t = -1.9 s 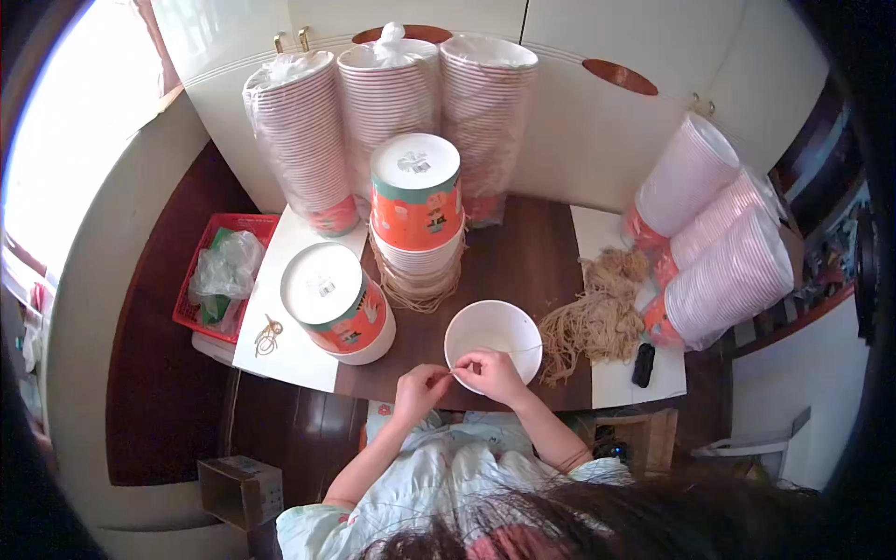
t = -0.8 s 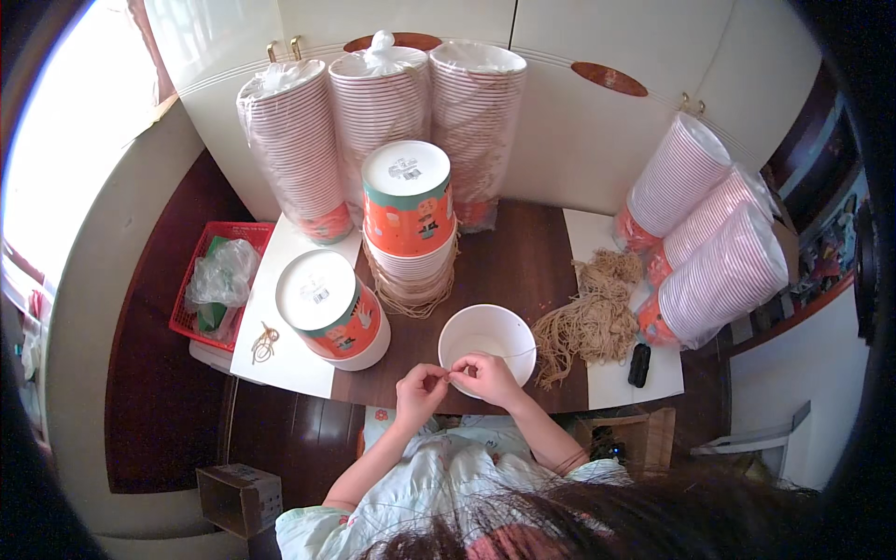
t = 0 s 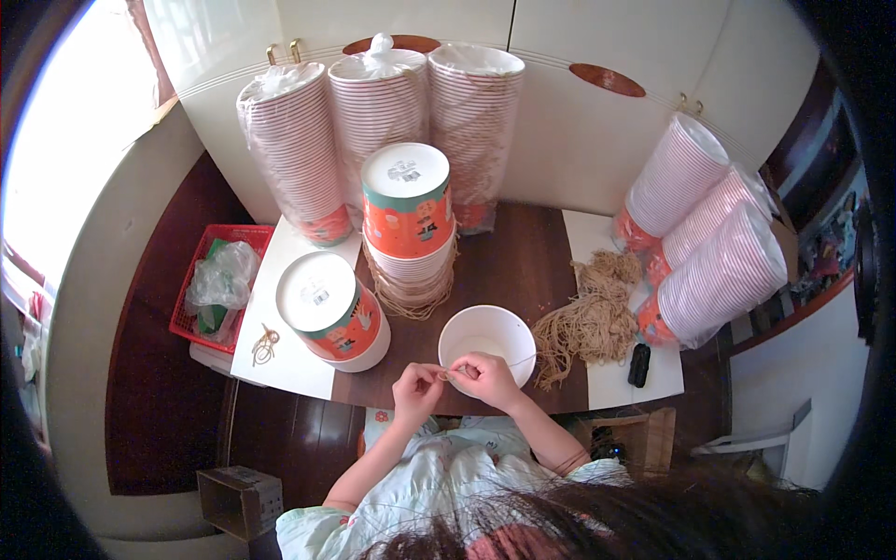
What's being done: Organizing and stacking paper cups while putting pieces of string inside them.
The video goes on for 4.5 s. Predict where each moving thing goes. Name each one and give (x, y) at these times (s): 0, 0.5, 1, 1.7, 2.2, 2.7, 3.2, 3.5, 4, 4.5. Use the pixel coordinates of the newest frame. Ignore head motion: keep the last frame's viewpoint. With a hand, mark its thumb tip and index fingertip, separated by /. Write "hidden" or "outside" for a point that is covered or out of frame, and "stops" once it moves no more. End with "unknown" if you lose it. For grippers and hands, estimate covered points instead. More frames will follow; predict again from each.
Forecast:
piece of jute string: (514, 364) (514, 364) (515, 363) (515, 368) (517, 369) (516, 370) (516, 370) (516, 370) (453, 368) (454, 367)
left hand: (440, 373)/(430, 379) (439, 373)/(427, 377) (437, 370)/(425, 372) (439, 370)/(440, 372) (428, 377)/(428, 371) (448, 377)/(448, 376) (447, 374)/(448, 374) (446, 375)/(446, 375) (451, 372)/(446, 362) (447, 372)/(443, 367)

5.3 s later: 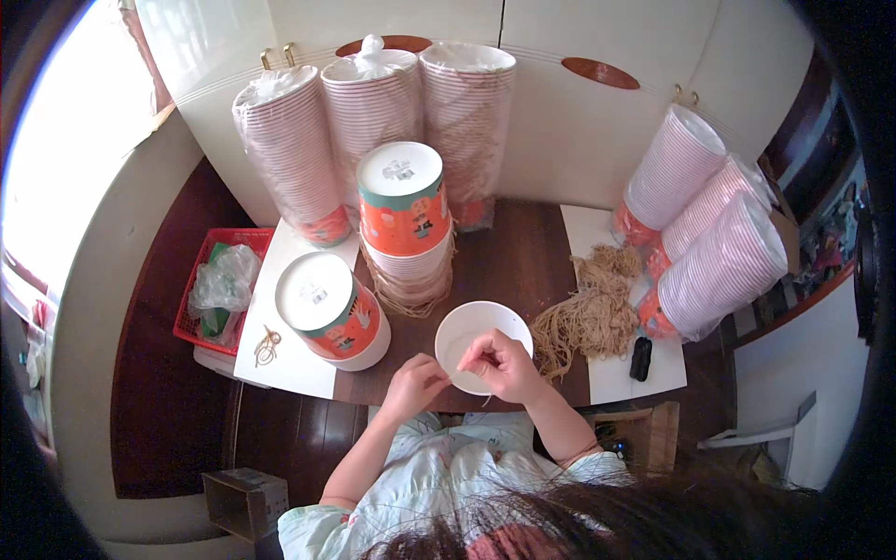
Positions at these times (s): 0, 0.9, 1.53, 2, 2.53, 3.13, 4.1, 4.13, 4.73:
orange paper bucket cup: (482, 344) (479, 349) (482, 355) (487, 365) (503, 368) stops
piece of jute string: (459, 370) (487, 339) (586, 358) (502, 336) (472, 351) (460, 385) stops
left hand: (446, 382)/(443, 376) (442, 387)/(440, 384) (466, 408)/(463, 405) (466, 331)/(465, 318) (461, 355)/(455, 349) (455, 387)/(445, 379) stops
right hand: (466, 363)/(474, 357) (493, 329)/(501, 325) (663, 333)/(665, 321) (507, 340)/(502, 339) (479, 353)/(479, 348) (465, 380)/(469, 381) stops

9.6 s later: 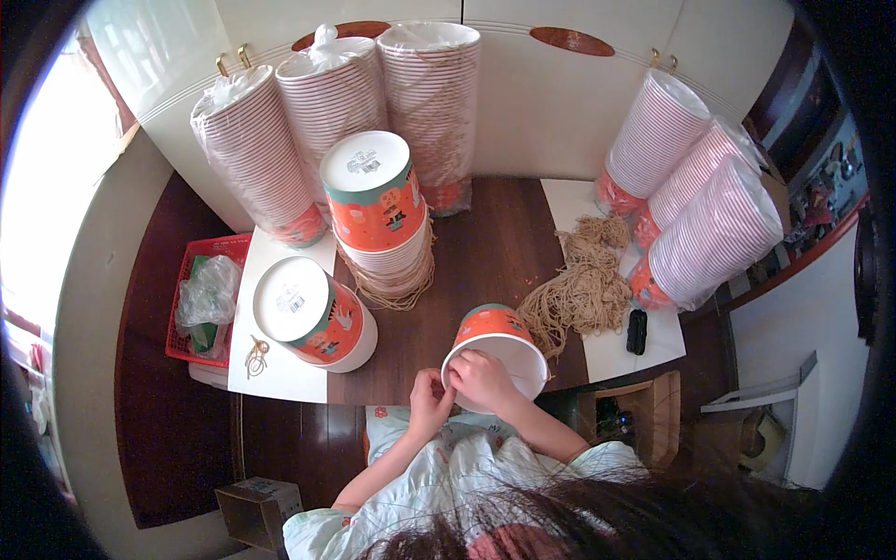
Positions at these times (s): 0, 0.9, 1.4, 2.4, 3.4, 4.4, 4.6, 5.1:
piece of jute string: (455, 381) (527, 366) (449, 364) (508, 331) (501, 335) (450, 365) stops
left hand: (452, 384)/(443, 376) (444, 379)/(438, 366) (438, 373)/(436, 365) (441, 358)/(445, 355) (429, 357)/(429, 356) (430, 378)/(424, 368) (435, 377)/(430, 368) (428, 366)/(428, 362)
right hand: (452, 372)/(455, 369) (453, 368)/(453, 360) (450, 364)/(448, 358) (450, 354)/(445, 352) (445, 392)/(445, 388) (441, 367)/(450, 354) stops

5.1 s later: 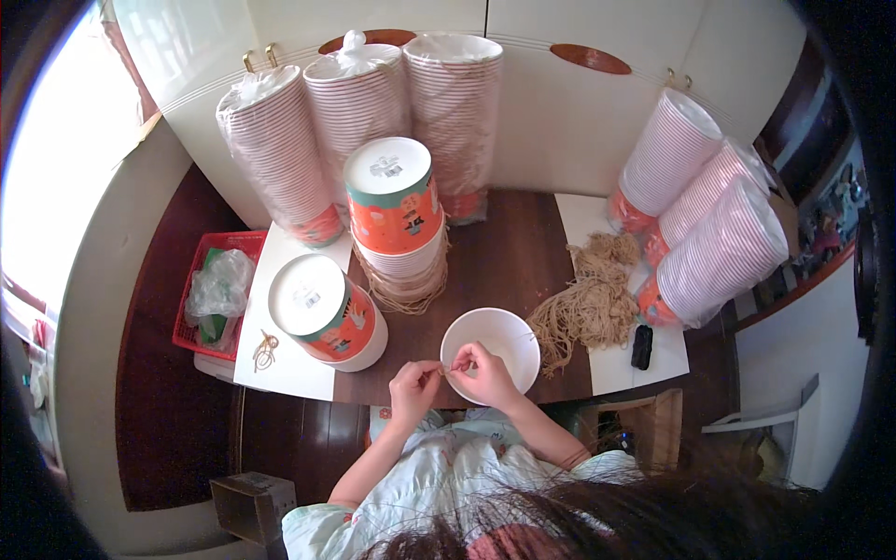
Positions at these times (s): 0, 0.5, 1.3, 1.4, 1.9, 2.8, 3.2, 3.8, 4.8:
piece of jute string: (456, 368) (455, 370) (448, 369) (449, 369) (511, 349) (515, 349) (513, 351) stops
left hand: (436, 370)/(437, 365) (442, 375)/(441, 369) (438, 370)/(428, 366) (438, 370)/(428, 366) (439, 372)/(430, 368) (430, 370)/(423, 363) (416, 371)/(409, 363) (443, 377)/(444, 373) (445, 381)/(441, 374)

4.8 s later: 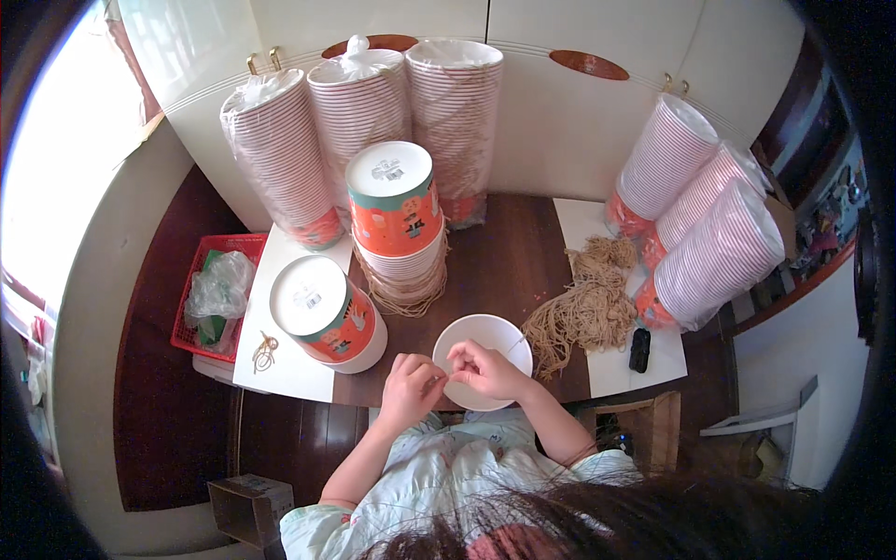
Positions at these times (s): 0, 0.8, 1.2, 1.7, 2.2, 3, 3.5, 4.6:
orange paper bucket cup: (483, 360) (477, 362) (482, 361) (482, 359) (478, 351) (487, 322) (385, 124) (393, 192)
piece of jute string: (505, 350) (470, 358) (439, 376) (437, 381) (440, 382) (442, 408) (394, 227) (402, 278)
left hand: (444, 381)/(441, 375) (435, 386)/(431, 380) (431, 382)/(428, 380) (429, 385)/(428, 384) (433, 383)/(434, 382) (436, 350)/(429, 354) (339, 181)/(338, 178) (368, 239)/(349, 197)
right hand: (454, 374)/(453, 362) (477, 360)/(477, 349) (447, 379)/(438, 362) (441, 381)/(444, 377) (441, 380)/(444, 375) (455, 456)/(448, 434) (386, 263)/(384, 250) (360, 352)/(342, 316)

